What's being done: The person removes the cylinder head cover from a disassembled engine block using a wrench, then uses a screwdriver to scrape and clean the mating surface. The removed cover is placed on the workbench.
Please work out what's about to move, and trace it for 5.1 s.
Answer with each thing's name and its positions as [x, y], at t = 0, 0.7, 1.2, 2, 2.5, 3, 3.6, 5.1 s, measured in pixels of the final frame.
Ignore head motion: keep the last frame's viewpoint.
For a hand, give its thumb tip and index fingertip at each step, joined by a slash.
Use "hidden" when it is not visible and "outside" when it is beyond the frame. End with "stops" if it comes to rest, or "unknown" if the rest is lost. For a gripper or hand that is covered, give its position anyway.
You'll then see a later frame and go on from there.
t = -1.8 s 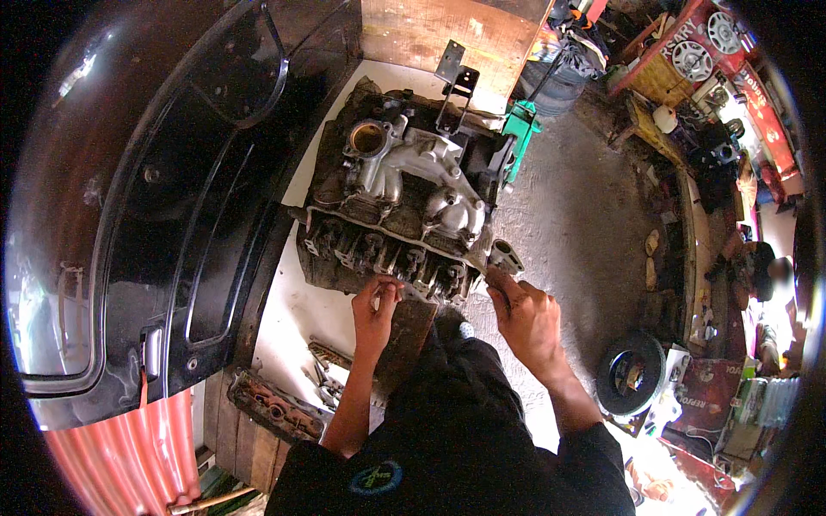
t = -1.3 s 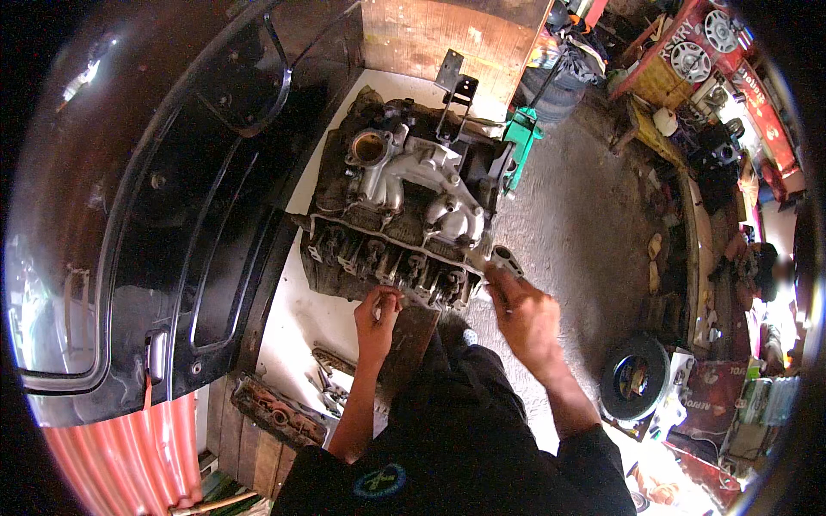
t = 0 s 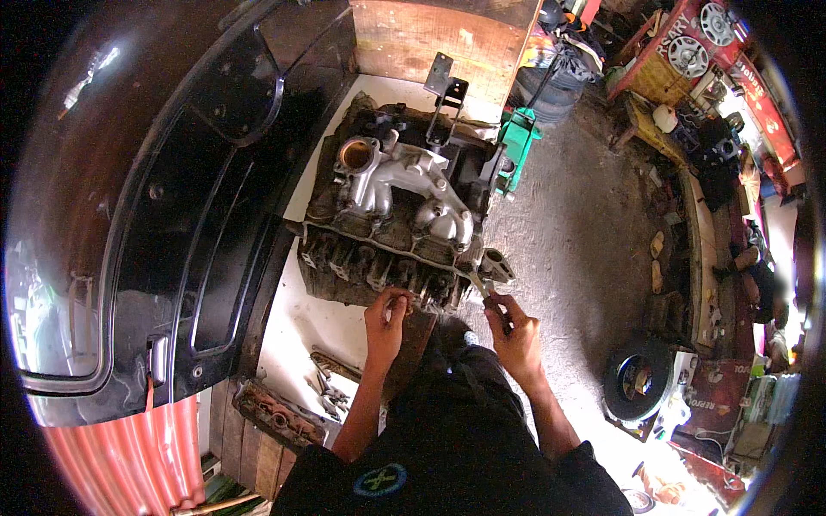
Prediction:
small cleaning brush: [485, 292] [492, 288] [473, 274] [451, 273] [478, 280] [490, 275] [466, 267] [473, 251]
right hand: [493, 306]/[495, 293] [489, 298]/[492, 281] [474, 289]/[472, 275] [457, 287]/[455, 269] [482, 297]/[478, 277] [491, 297]/[486, 273] [482, 300]/[472, 270] [485, 257]/[483, 247]

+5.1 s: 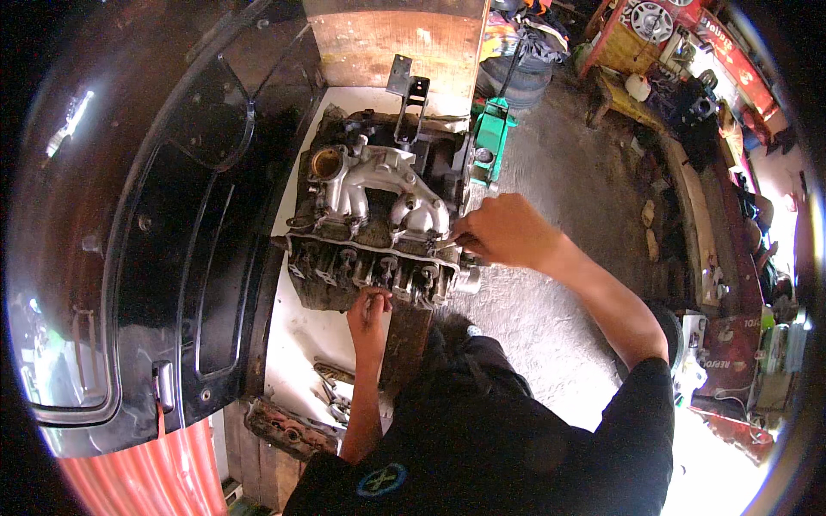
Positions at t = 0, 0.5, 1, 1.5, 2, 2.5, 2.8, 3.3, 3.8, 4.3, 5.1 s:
small cleaning brush: [454, 240] [489, 252] [495, 259] [476, 278] [477, 255] [477, 257] [482, 281] [493, 281] [485, 276] [500, 287] [488, 276]
left hand: [381, 295]/[387, 296] [383, 291]/[389, 293] [384, 289]/[389, 292] [399, 289]/[405, 292] [391, 289]/[398, 292] [398, 286]/[406, 289] [401, 287]/[407, 289] [403, 306]/[411, 307] [401, 310]/[407, 312] [385, 319]/[392, 318] [377, 336]/[384, 337]
right hand: [467, 243]/[464, 235] [490, 271]/[492, 257] [497, 276]/[499, 264] [486, 289]/[487, 276] [480, 268]/[481, 257] [485, 278]/[486, 262] [490, 304]/[492, 285] [502, 303]/[498, 282] [497, 296]/[494, 279] [505, 305]/[503, 286] [493, 293]/[492, 277]

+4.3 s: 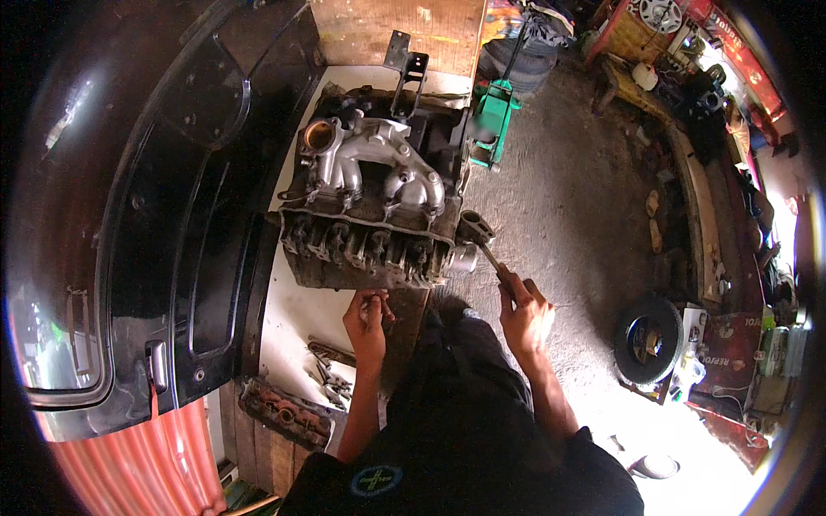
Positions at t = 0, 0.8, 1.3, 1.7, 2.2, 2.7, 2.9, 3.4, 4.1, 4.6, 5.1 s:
small cleaning brush: [496, 264] [483, 253] [491, 261] [487, 260] [495, 275] [486, 280] [489, 272] [499, 274] [479, 259] [473, 258] [475, 270]
left hand: [377, 297]/[384, 296] [368, 314]/[376, 315] [386, 301]/[394, 302] [396, 287]/[403, 288] [388, 281]/[395, 282] [399, 277]/[406, 279] [402, 277]/[409, 278] [407, 286]/[414, 286] [399, 277]/[406, 278] [401, 276]/[407, 278] [406, 280]/[412, 282]
right hand: [501, 283]/[498, 264] [488, 272]/[487, 255] [497, 276]/[494, 259] [490, 277]/[486, 259] [502, 294]/[504, 280] [496, 291]/[497, 278] [496, 290]/[498, 276] [505, 290]/[507, 280] [489, 281]/[484, 254] [479, 278]/[477, 255] [481, 285]/[481, 268]

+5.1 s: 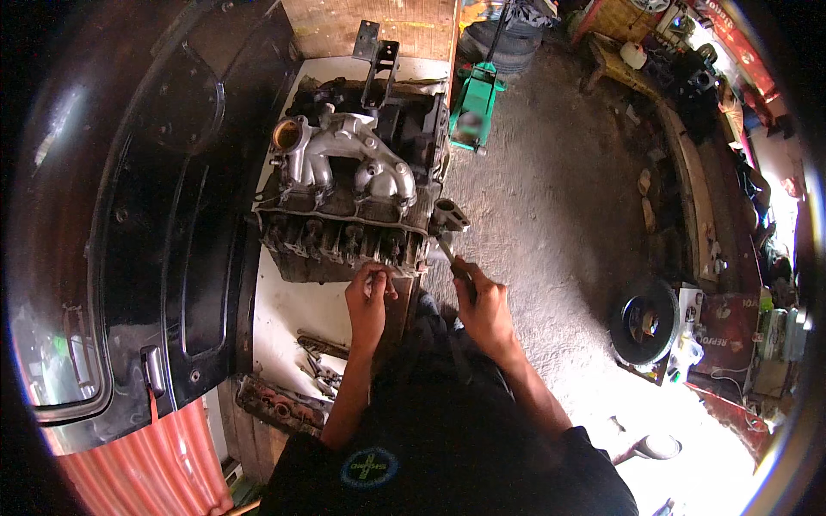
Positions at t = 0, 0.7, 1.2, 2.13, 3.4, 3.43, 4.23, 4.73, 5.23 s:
right hand: [458, 274]/[457, 257] [454, 288]/[452, 273] [457, 296]/[455, 281] [474, 267]/[470, 257] [462, 273]/[463, 264] [461, 273]/[462, 264] [465, 274]/[462, 264] [460, 277]/[459, 268] [471, 263]/[470, 254]

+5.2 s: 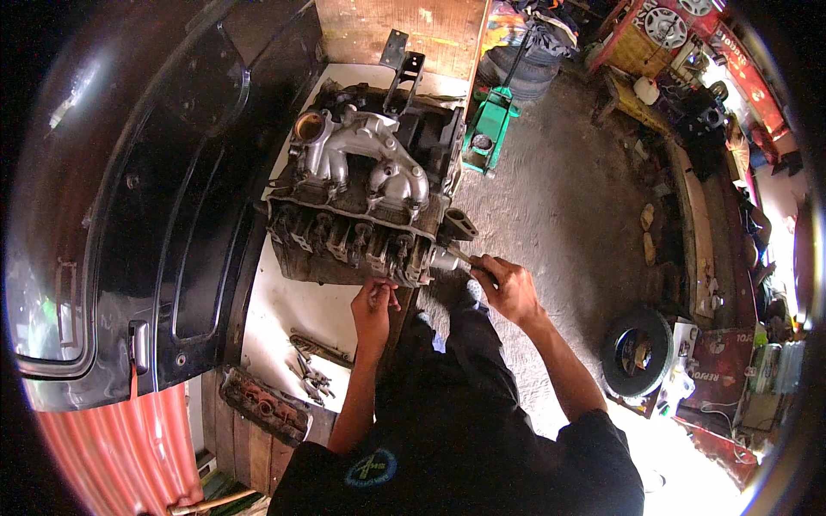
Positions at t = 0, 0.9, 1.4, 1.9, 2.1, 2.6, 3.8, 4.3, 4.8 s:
small cleaning brush: [470, 259] [470, 265] [464, 262] [456, 275] [457, 274] [464, 262] [464, 266] [450, 288] [464, 270]
right hand: [477, 274]/[476, 265] [478, 278]/[480, 269] [473, 274]/[474, 266] [462, 286]/[466, 279] [461, 284]/[464, 277] [469, 270]/[474, 262] [468, 280]/[471, 267] [459, 301]/[460, 289] [471, 284]/[473, 270]

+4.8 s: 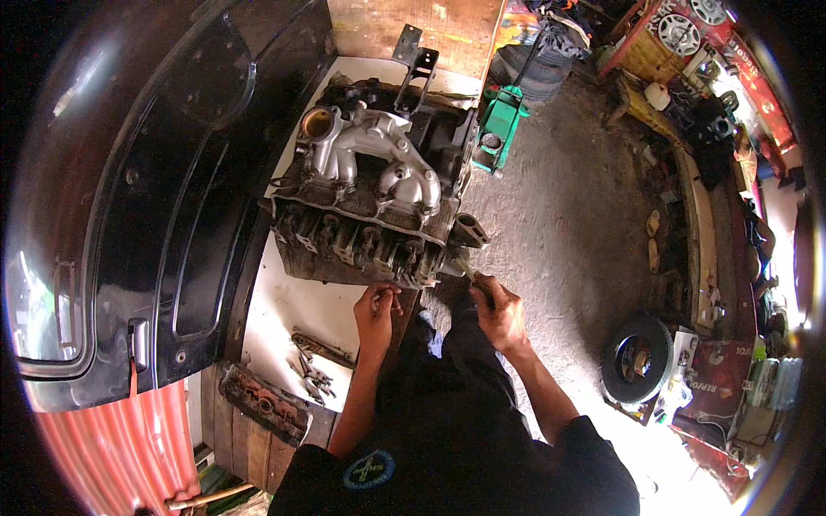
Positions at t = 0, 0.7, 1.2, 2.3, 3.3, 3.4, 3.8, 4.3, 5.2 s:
small cleaning brush: [471, 276] [457, 295] [464, 284] [507, 227] [467, 215] [466, 213] [464, 211] [474, 220] [466, 281]
left hand: [390, 289]/[395, 289] [397, 279]/[404, 280] [413, 278]/[413, 272] [437, 266]/[428, 261] [438, 244]/[437, 241] [439, 245]/[439, 243] [447, 252]/[440, 253] [446, 262]/[440, 258] [396, 313]/[400, 307]
right hand: [478, 290]/[481, 277] [464, 307]/[466, 296] [470, 299]/[471, 285] [517, 243]/[514, 233] [455, 240]/[452, 230] [453, 241]/[452, 231] [452, 246]/[450, 235] [464, 234]/[461, 232] [478, 292]/[481, 286]

